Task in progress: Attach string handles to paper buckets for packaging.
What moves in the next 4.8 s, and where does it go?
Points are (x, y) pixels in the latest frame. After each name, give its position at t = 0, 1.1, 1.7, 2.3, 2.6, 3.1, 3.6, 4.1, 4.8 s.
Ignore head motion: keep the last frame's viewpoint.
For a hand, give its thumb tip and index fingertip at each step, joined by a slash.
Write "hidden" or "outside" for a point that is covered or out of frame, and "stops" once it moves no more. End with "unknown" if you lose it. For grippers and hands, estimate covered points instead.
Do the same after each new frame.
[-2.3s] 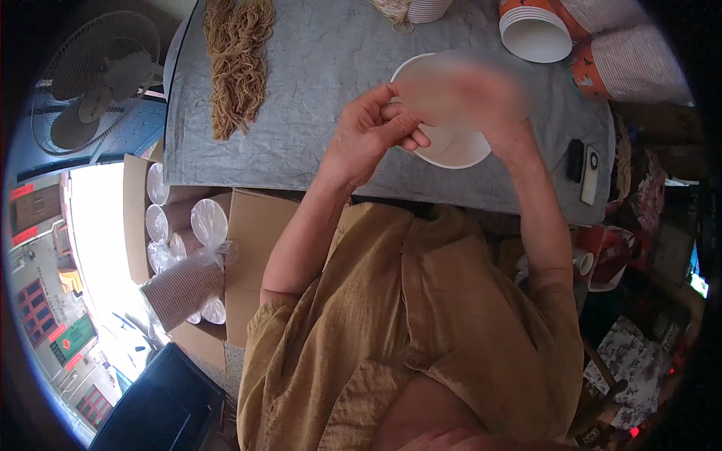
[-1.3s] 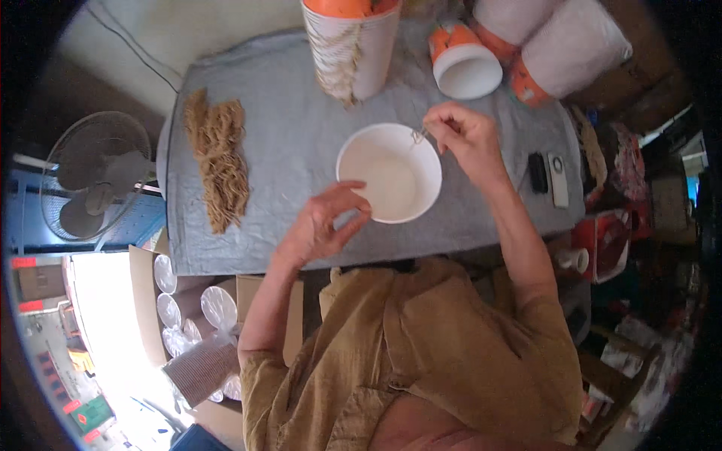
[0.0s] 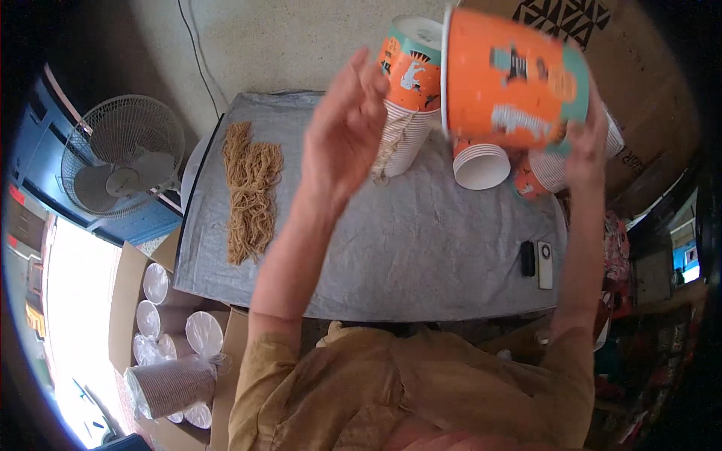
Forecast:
orange paper bucket: (513, 81) (423, 56) (412, 70) (411, 73) (411, 76) (423, 76) (427, 104) stops
orange paper bucket: (484, 170) (484, 170) (484, 170) (484, 170) (484, 170) (484, 170) (484, 170) (477, 168) (473, 185)
short stack of orange paper buckets: (479, 156) (479, 156) (479, 156) (479, 156) (479, 156) (479, 156) (479, 156) (476, 150) (459, 176)
left hand: (348, 84)/(363, 56) (383, 62)/(358, 33) (384, 88)/(351, 55) (396, 101)/(359, 64) (395, 102)/(360, 68) (356, 109)/(345, 101) (380, 233)/(380, 229) stops
right hand: (572, 115)/(570, 54) outside (404, 31)/(399, 4) (406, 37)/(403, 17) (407, 40)/(401, 21) (408, 34)/(414, 4) (509, 156)/(511, 150) (496, 155)/(500, 152) (496, 157)/(496, 152)

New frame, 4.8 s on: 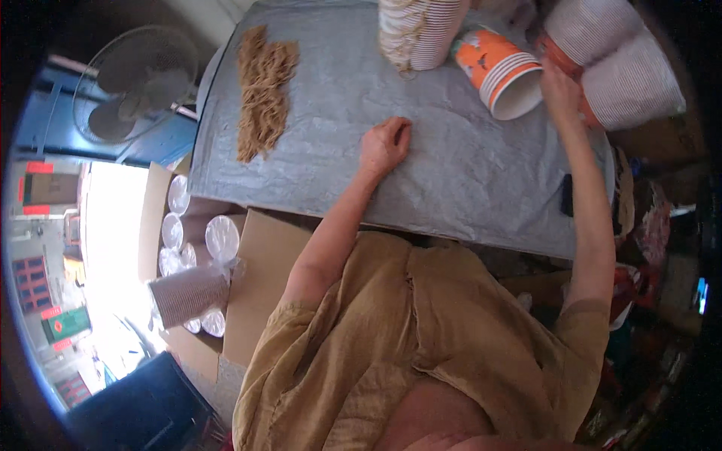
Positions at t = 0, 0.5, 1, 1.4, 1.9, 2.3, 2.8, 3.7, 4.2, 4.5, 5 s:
orange paper bucket: (517, 92) (526, 60) (557, 78) (435, 147) (423, 151) stops
short stack of orange paper buckets: (496, 71) (519, 68) (457, 88) (457, 88) (541, 149) (546, 83) (530, 93) stops
piece of jute string: hidden hidden hidden hidden hidden hidden (332, 164) (379, 189) (409, 217) (400, 216) (404, 228)
left hand: (407, 129)/(406, 125) (385, 155)/(385, 148) (276, 119)/(274, 114) (274, 108)/(273, 105) (279, 142)/(278, 140) (299, 167)/(298, 164) (370, 205)/(373, 206) (414, 232)/(414, 231) (378, 180)/(387, 175) (353, 159)/(358, 152) (370, 173)/(373, 165)
right hand: (547, 71)/(547, 66) (561, 77)/(567, 81) (585, 110)/(588, 106) (496, 163)/(490, 157) (554, 173)/(577, 168) (570, 99)/(567, 104) (439, 222)/(428, 216) (423, 219)/(415, 219) (435, 247)/(429, 250) (435, 265)/(430, 269) (431, 275)/(440, 257)

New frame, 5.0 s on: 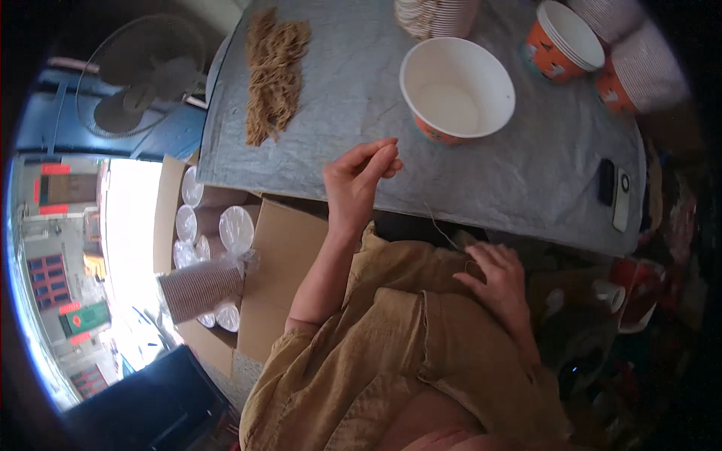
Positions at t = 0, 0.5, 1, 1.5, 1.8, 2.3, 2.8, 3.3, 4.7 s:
orange paper bucket: (456, 90) (456, 90) (485, 94) (455, 101) (453, 100) (453, 100) (458, 132) (464, 139) (448, 110)
piece of jute string: (432, 214) (465, 237) (507, 226) (500, 223) (500, 218) (505, 213) (495, 220) (489, 220) (495, 216)
left hand: (392, 150)/(395, 142) (474, 197)/(474, 175) (505, 158)/(514, 119) (434, 151)/(443, 136) (469, 188)/(477, 158) (453, 171)/(453, 161) (437, 194)/(450, 187) (439, 200)/(453, 193) (438, 174)/(462, 164)
right hand: (463, 270)/(472, 248) (488, 220)/(476, 214) (529, 192)/(522, 189) (502, 182)/(502, 181) (501, 174)/(499, 175) (510, 164)/(507, 164) (485, 166)/(486, 171) (482, 176)/(483, 180) (493, 182)/(490, 175)

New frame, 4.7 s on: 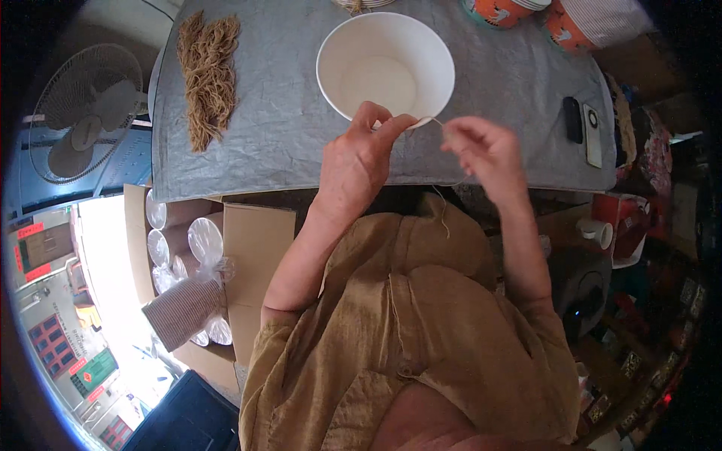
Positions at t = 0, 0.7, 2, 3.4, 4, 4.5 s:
orange paper bucket: (385, 69) (374, 55) stops
piece of jute string: (457, 169) (431, 129) (444, 102) (419, 103) (420, 108) (423, 113)
left hand: (387, 137)/(410, 121) (377, 110)/(398, 90) (421, 104)/(428, 116) (397, 104)/(399, 105) (409, 109)/(411, 105) (415, 122)/(415, 114)
right hand: (448, 135)/(443, 128) (437, 158)/(444, 161) (461, 93)/(457, 97) (438, 107)/(434, 101) (427, 117)/(430, 112) (431, 112)/(428, 116)

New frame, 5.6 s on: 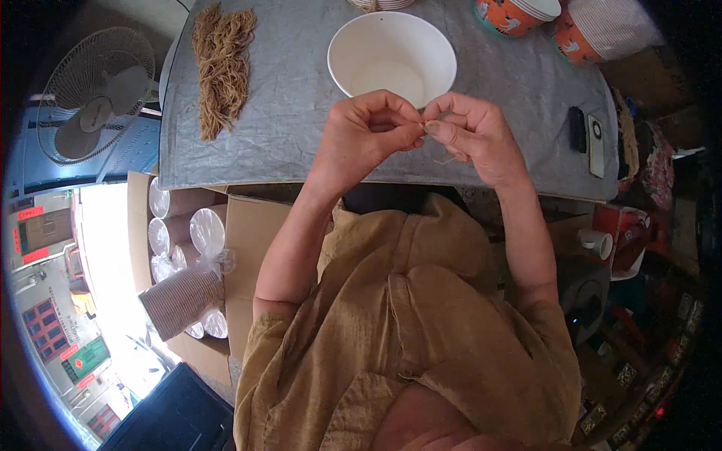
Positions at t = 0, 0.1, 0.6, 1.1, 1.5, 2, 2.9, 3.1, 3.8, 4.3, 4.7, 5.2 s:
orange paper bucket: (391, 60) (391, 60) (391, 60) (391, 60) (391, 60) (391, 60) (391, 68) (399, 68) (380, 64) (365, 50) stops
piece of jute string: (426, 127) (427, 128) (434, 128) (434, 117) (439, 109) (437, 104) (465, 106) (485, 113) (494, 104) (474, 85) (487, 87) (415, 166)
left hand: (418, 128)/(415, 121) (419, 130)/(415, 124) (420, 125)/(417, 120) (420, 120)/(421, 114) (429, 113)/(430, 121) (420, 112)/(431, 109) (410, 121)/(409, 114) (407, 127)/(406, 118) (365, 116)/(354, 87) (464, 161)/(463, 143) (391, 160)/(390, 160) (400, 174)/(398, 171)
right hand: (431, 123)/(424, 120) (431, 125)/(426, 124) (441, 111)/(426, 114) (441, 109)/(432, 111) (447, 98)/(438, 100) (450, 93)/(445, 99) (487, 106)/(482, 109) (535, 112)/(525, 106) (552, 126)/(543, 102) (513, 116)/(503, 90) (512, 112)/(505, 94) (421, 169)/(407, 164)

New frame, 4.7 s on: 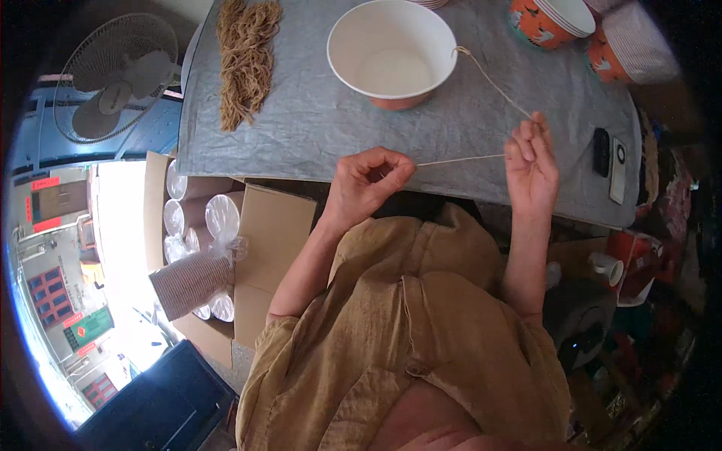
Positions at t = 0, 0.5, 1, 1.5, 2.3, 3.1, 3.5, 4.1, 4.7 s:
orange paper bucket: (391, 53) (391, 53) (391, 53) (391, 53) (404, 90) (400, 107) (410, 113) (411, 115) (405, 108)
piece of jute string: (513, 104) (432, 178) (420, 177) (525, 90) (445, 68) (446, 42) (470, 95) (432, 106) (411, 106)
left hand: (409, 169)/(408, 169) (417, 184)/(415, 181) (406, 176)/(406, 175) (341, 93)/(337, 72) (391, 156)/(390, 146) (377, 173)/(394, 166) (381, 180)/(395, 169) (384, 178)/(396, 168) (384, 174)/(399, 162)
right hand: (536, 132)/(531, 112) (439, 181)/(426, 174) (431, 179)/(428, 180) (558, 41)/(552, 32) (437, 128)/(444, 125) (616, 107)/(566, 62) (423, 148)/(427, 153) (423, 158)/(430, 164) (425, 161)/(430, 167)

